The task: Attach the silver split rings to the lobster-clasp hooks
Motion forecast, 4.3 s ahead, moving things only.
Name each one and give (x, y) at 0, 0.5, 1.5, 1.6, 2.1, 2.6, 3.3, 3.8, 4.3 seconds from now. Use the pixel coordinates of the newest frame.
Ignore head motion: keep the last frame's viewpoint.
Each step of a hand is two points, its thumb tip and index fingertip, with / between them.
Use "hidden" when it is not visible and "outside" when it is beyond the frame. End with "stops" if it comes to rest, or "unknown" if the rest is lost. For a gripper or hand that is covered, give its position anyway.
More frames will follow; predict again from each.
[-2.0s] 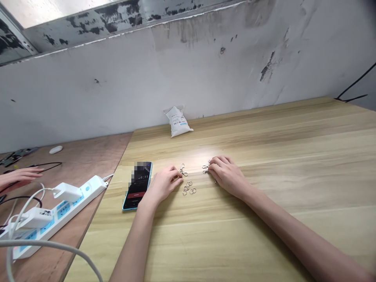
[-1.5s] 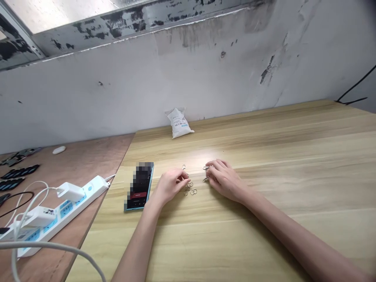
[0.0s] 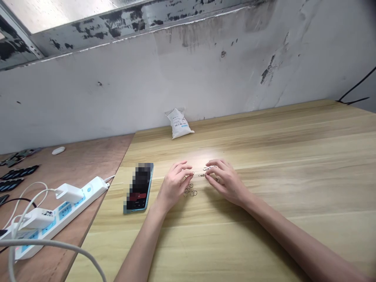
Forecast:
silver split ring: (193, 175) (195, 178) (197, 180) (197, 180) (197, 182) (198, 177) (196, 180) (201, 180) (202, 177)
left hand: (191, 176)/(194, 177) (192, 177)/(192, 180) (195, 180)/(193, 183) (195, 180)/(193, 183) (196, 182)/(193, 186) (198, 182)/(198, 174) (195, 178)/(196, 184) (201, 182)/(203, 178) (200, 179)/(204, 179)
right hand: (208, 175)/(207, 177) (207, 177)/(207, 180) (206, 178)/(204, 180) (206, 177)/(204, 180) (204, 180)/(202, 184) (208, 175)/(205, 178) (205, 178)/(204, 182) (207, 175)/(204, 177) (208, 173)/(205, 175)

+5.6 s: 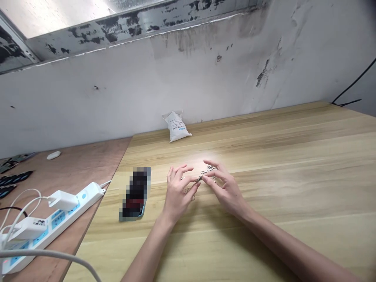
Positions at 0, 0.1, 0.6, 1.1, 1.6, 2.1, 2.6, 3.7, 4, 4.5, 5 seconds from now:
silver lobster-clasp hook: (200, 179) (200, 178) (201, 178) (182, 178) hidden hidden hidden hidden hidden hidden hidden
silver split ring: (198, 181) (198, 181) (197, 180) (180, 176) hidden hidden hidden hidden hidden hidden hidden
silver lobster-clasp hook: hidden hidden hidden hidden (203, 180) (202, 187) (202, 185) (201, 188) (199, 184) (197, 183) (199, 181)
silver split ring: hidden hidden hidden hidden (190, 190) (183, 191) (186, 188) (193, 182) (191, 183) (194, 185) (196, 186)
left hand: (197, 183)/(199, 182) (198, 183)/(199, 182) (194, 180)/(199, 182) (177, 174)/(179, 175) (189, 190)/(190, 193) (184, 191)/(185, 191) (184, 187)/(186, 192) (192, 183)/(195, 182) (189, 183)/(193, 185) (193, 186)/(191, 189) (194, 187)/(195, 189)
right hand: (205, 177)/(203, 181) (205, 176)/(204, 180) (206, 177)/(203, 180) (210, 173)/(206, 168) (207, 178)/(207, 181) (209, 186)/(208, 190) (208, 186)/(207, 189) (205, 187)/(204, 191) (203, 184)/(202, 186) (201, 182)/(200, 184) (202, 178)/(200, 180)

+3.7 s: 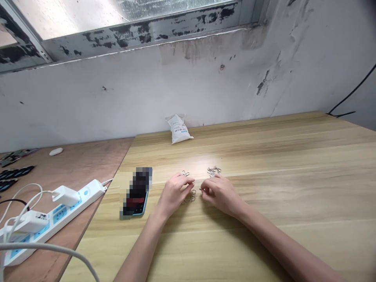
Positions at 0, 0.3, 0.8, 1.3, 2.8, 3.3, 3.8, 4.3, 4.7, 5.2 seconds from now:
silver lobster-clasp hook: (201, 190) (200, 185) (198, 185) (200, 182) (198, 185) (197, 189) (198, 186) (197, 184) (183, 178) hidden
silver split ring: (193, 183) (192, 184) (194, 186) (197, 187) (196, 185) (195, 189) (197, 187) (195, 184) (180, 180) hidden
left hand: (193, 184)/(196, 183) (190, 184)/(194, 186) (194, 187)/(192, 190) (195, 188)/(196, 190) (194, 184)/(196, 186) (194, 185)/(196, 187) (195, 184)/(197, 185) (192, 182)/(194, 186) (183, 177)/(185, 179) (183, 184)/(185, 186)
right hand: (206, 189)/(205, 193) (203, 185)/(202, 188) (202, 183)/(200, 186) (203, 180)/(201, 182) (201, 185)/(195, 185) (201, 187)/(199, 190) (201, 185)/(198, 188) (202, 184)/(203, 189) (215, 171)/(213, 170) (213, 174)/(214, 179)

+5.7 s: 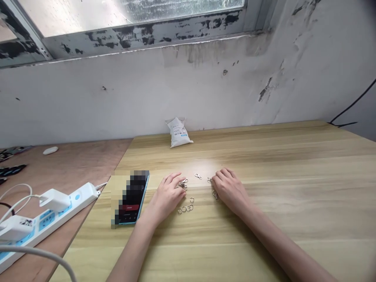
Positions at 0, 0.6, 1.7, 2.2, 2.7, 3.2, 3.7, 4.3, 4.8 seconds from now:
silver lobster-clasp hook: (210, 180) (212, 185) (199, 193) (199, 192) (196, 192) (194, 191) (196, 191) stops
left hand: (183, 191)/(183, 195) (189, 191)/(190, 194) (193, 193)/(194, 195) (193, 192)/(193, 194) (191, 191)/(192, 194) (188, 188)/(188, 191) (191, 189)/(192, 192) (194, 194)/(195, 192) (193, 189)/(194, 191)
right hand: (216, 179)/(217, 186) (215, 187)/(214, 190) (203, 192)/(196, 191) (203, 192)/(196, 191) (201, 194)/(194, 192) (197, 198)/(197, 190) (200, 192)/(196, 193) (204, 189)/(199, 190) (203, 190)/(199, 190)

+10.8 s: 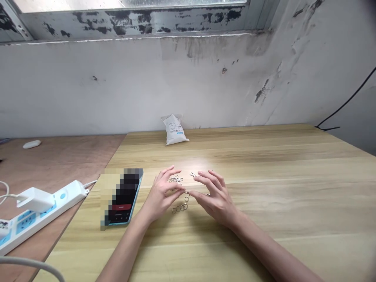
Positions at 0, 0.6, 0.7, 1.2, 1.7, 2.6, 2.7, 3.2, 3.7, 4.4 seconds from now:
silver lobster-clasp hook: (192, 175) (192, 175) (194, 179) (192, 187) (192, 189) stops
left hand: (182, 190)/(185, 193) (176, 185)/(178, 185) (180, 190)/(183, 188) (186, 196)/(187, 200) (187, 192)/(189, 196) (182, 187)/(183, 191) (184, 188)/(185, 193) (186, 192)/(186, 196) (189, 193)/(190, 195) (189, 191)/(189, 194)
right hand: (197, 192)/(190, 193) (196, 187)/(194, 176) (197, 186)/(196, 180) (197, 186)/(196, 187) (195, 187)/(195, 190) (195, 190)/(196, 193) (194, 192)/(194, 193) (194, 191)/(192, 188) (193, 191)/(189, 192) (195, 190)/(191, 192)

